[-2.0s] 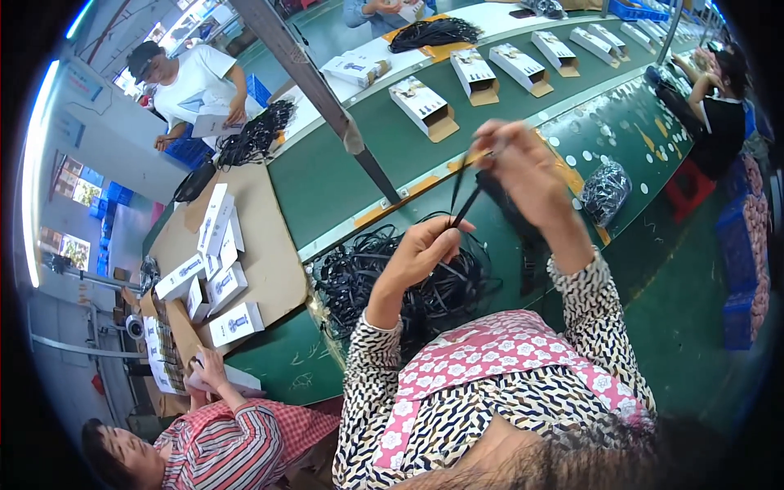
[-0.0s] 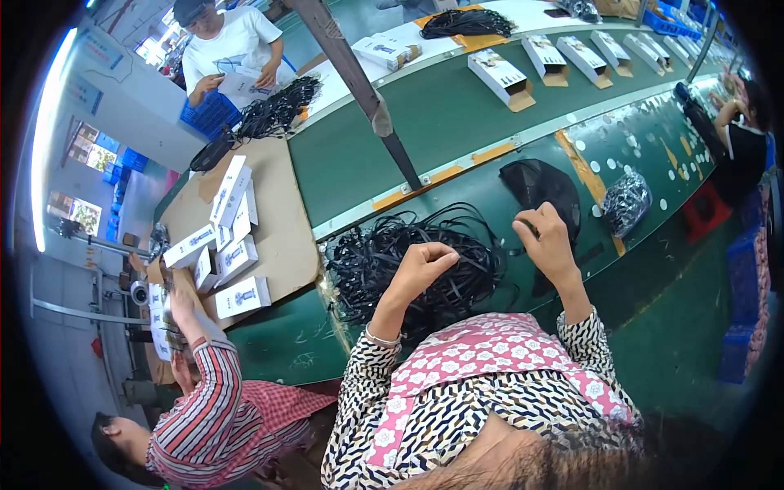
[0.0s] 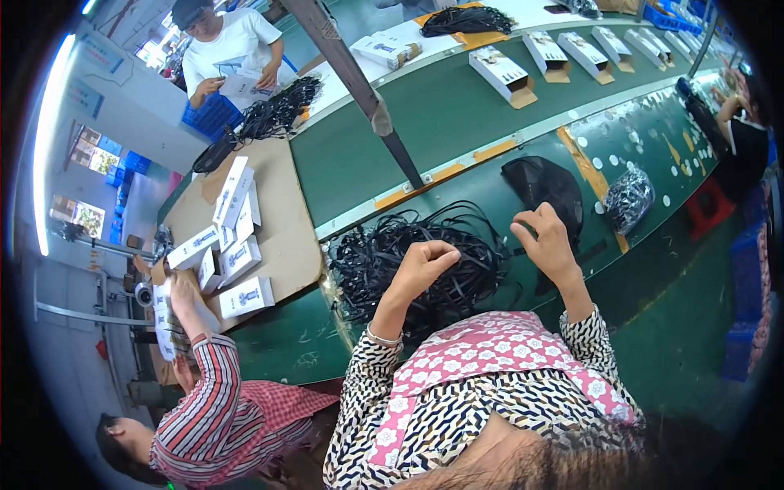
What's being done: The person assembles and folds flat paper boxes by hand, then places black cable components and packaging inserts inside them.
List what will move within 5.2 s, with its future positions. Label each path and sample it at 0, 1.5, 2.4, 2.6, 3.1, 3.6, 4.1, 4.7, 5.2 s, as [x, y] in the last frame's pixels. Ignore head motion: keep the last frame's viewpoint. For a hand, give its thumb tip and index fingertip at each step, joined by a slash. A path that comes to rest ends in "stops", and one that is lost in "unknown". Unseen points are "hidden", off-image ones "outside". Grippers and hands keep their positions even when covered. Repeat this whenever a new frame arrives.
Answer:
white fan box: [247, 212] [247, 212] [247, 212] [247, 212] [247, 212] [247, 212] [247, 212] [254, 221] [271, 198]
black lanyard strap: [488, 249] [465, 254] [462, 256] [462, 258] [465, 263] [464, 253] [449, 229] [445, 249] [472, 256]
left hand: [457, 252]/[459, 253] [430, 249]/[439, 253] [457, 257]/[460, 256] [459, 261]/[458, 258] [449, 266]/[455, 263] [489, 281]/[469, 242] [421, 257]/[432, 272] [271, 248]/[259, 237] [256, 226]/[247, 212]
right hand: [517, 227]/[522, 220] [476, 251]/[479, 255] [470, 258]/[471, 259] [468, 258]/[470, 259] [472, 259]/[474, 264] [456, 228]/[451, 232] [445, 249]/[447, 254] [434, 225]/[442, 251] [464, 236]/[465, 249]

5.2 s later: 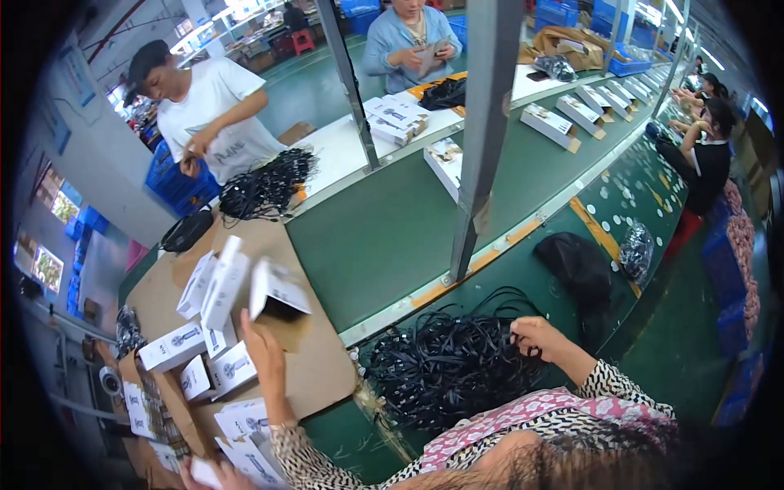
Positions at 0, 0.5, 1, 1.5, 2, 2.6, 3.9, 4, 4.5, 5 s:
white fan box: [279, 298] [575, 333] [607, 293] [529, 218] [485, 145] stops
white fan box: [224, 284] [224, 284] [224, 284] [224, 284] [224, 284] [224, 284] [224, 284] [224, 284] [260, 320] [437, 369]
black lanyard strap: [524, 342] [519, 311] [513, 279] [506, 246] [466, 175] [466, 175] hidden hidden hidden hidden
black lanyard strap: hidden hidden hidden hidden hidden [560, 319] [456, 350] [467, 336] [501, 333] [572, 254]
left hand: [263, 332]/[248, 314] [505, 326]/[511, 313] [558, 299]/[551, 284] [505, 270]/[490, 252] [496, 260]/[493, 258] [560, 338]/[555, 311] [447, 358]/[455, 357] [427, 338]/[421, 329] [300, 294]/[283, 280] [350, 352]/[344, 329]
right hand: [513, 324]/[515, 336] [542, 321]/[532, 318] [568, 337]/[560, 331] [590, 259]/[589, 246] [517, 339]/[516, 334] [575, 299]/[564, 300] [470, 337]/[471, 347] [460, 318]/[467, 334] [491, 318]/[499, 328] [576, 230]/[575, 247]

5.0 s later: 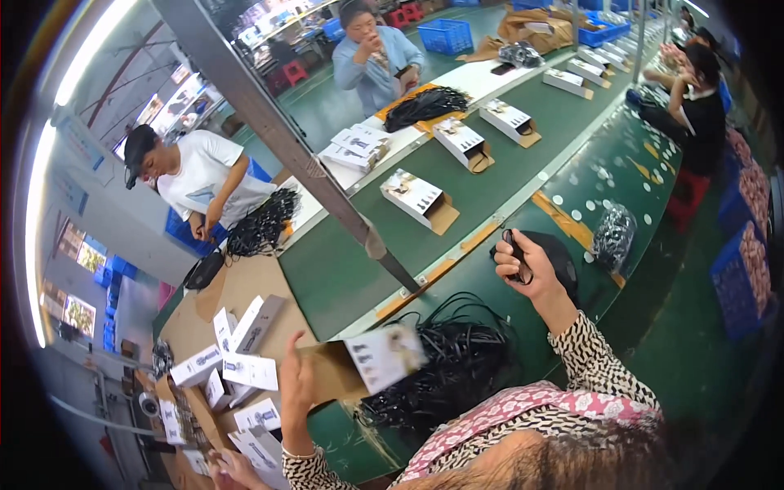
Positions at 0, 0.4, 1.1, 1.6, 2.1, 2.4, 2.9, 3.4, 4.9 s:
white fan box: [365, 365] [488, 315] [452, 233] [414, 200] stops
white fan box: hidden hidden hidden hidden hidden hidden hidden [227, 412] [268, 356]
black lanyard strap: [513, 255] [491, 241] hidden hidden hidden hidden hidden hidden hidden
black lanyard strap: hidden hidden hidden hidden [465, 326] [458, 334] [522, 348] [448, 335] [479, 394]
left hand: [312, 355]/[309, 338] [444, 323]/[437, 297] [437, 272]/[421, 254] [423, 263]/[410, 266] [444, 341]/[442, 336] [477, 340]/[458, 314] [491, 377]/[493, 370] [428, 347]/[437, 344] [283, 353]/[280, 349]
right hand: [515, 231]/[513, 247] [487, 250]/[490, 246] [506, 266]/[508, 259] [488, 345]/[493, 341] [482, 330]/[482, 331] [464, 328]/[464, 324] [615, 269]/[602, 264] [475, 348]/[465, 346] [464, 381]/[463, 388]

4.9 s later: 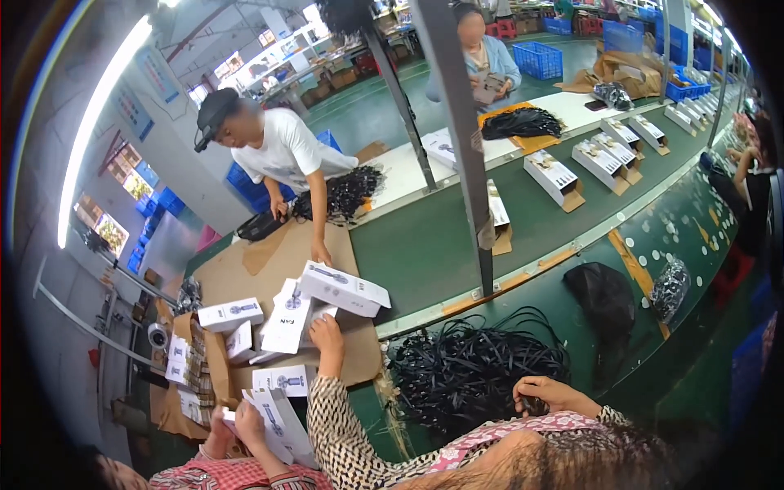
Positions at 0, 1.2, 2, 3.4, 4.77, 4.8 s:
white fan box: [318, 321] [595, 316] [539, 210] [544, 173] stops
black lanyard strap: [529, 403] [605, 278] hidden hidden hidden hidden
black lanyard strap: hidden hidden hidden [599, 326] [519, 334] [517, 337]
left hand: [331, 323]/[329, 319] [547, 330]/[524, 313] [531, 261]/[514, 260] [580, 359]/[579, 324] [466, 333]/[458, 322] [445, 325]/[428, 312]
right hand: [519, 387]/[515, 394] [605, 250]/[599, 259] [559, 359]/[561, 344] [630, 291]/[617, 299] [511, 310]/[511, 325] [511, 316]/[512, 331]

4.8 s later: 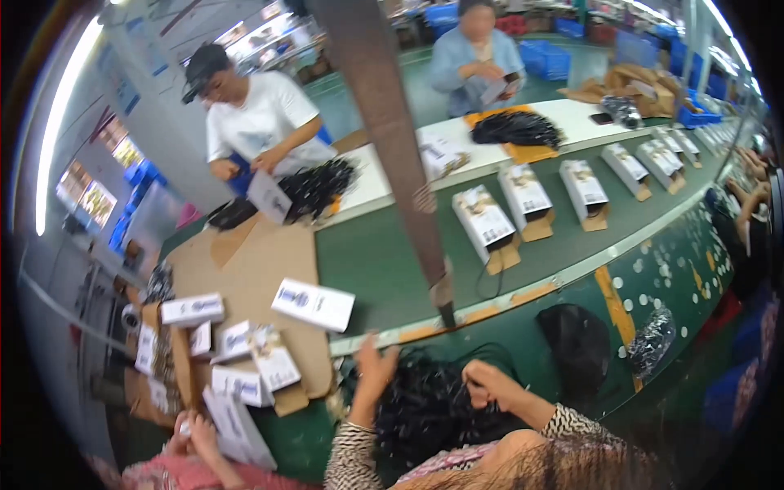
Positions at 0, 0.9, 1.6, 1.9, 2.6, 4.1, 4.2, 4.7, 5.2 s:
white fan box: [314, 304] [426, 399] [534, 390] [525, 383] [525, 239] stops
white fan box: [277, 365] [277, 365] [277, 365] [277, 365] [277, 365] [277, 365] [277, 365] [279, 356] [405, 418]
black lanyard strap: [475, 387] [555, 378] hidden hidden hidden hidden hidden hidden hidden
black lanyard strap: hidden hidden hidden hidden [511, 396] [449, 443] [449, 443] [469, 444] [532, 413]
left hand: [403, 353]/[387, 336] [353, 386]/[364, 368] [471, 372]/[476, 356] [486, 376]/[488, 356] [496, 308]/[486, 302] [437, 443]/[444, 442] [423, 441]/[425, 436] [275, 383]/[264, 370] [348, 430]/[353, 410]
right hand: [472, 363]/[471, 379] [558, 343]/[552, 357] [578, 364]/[578, 356] [534, 395]/[538, 388] [508, 407]/[509, 405] [459, 433]/[454, 436] [444, 432]/[449, 442] [461, 425]/[450, 442] [537, 372]/[529, 386]

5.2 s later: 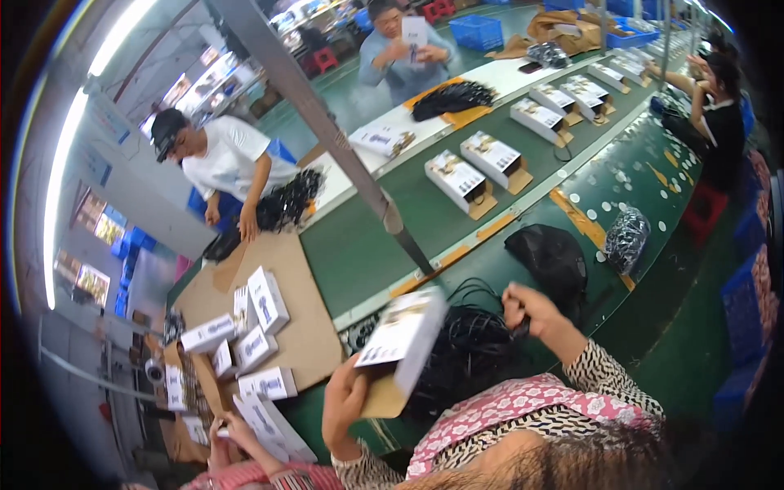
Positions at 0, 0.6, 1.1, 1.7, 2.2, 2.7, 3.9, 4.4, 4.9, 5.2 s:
white fan box: [399, 347] [487, 275] [446, 186] [449, 174] stops
white fan box: hidden hidden hidden [274, 276] [274, 276] [274, 276] [274, 271] [282, 298] [479, 335] [519, 340]
black lanyard strap: [518, 322] [471, 285] hidden hidden hidden hidden hidden hidden hidden hidden
black lanyard strap: hidden hidden hidden [497, 303] [486, 306] [550, 266] [442, 347] [466, 344] [517, 238] [479, 306]
left hand: [358, 378]/[357, 357] [456, 299]/[455, 277] [440, 232]/[427, 215] [454, 325]/[450, 320] [457, 333]/[443, 313] [493, 314]/[498, 311] [312, 291]/[289, 272] [293, 304]/[285, 285] [438, 313]/[450, 301] [458, 295]/[475, 289]
right hand: [507, 283]/[505, 298] [484, 290]/[482, 278] [491, 339]/[491, 323] [501, 321]/[500, 320] [502, 299]/[498, 295] [617, 225]/[611, 222] [434, 337]/[438, 352] [460, 325]/[460, 338] [523, 198]/[501, 232] [472, 311]/[464, 304]

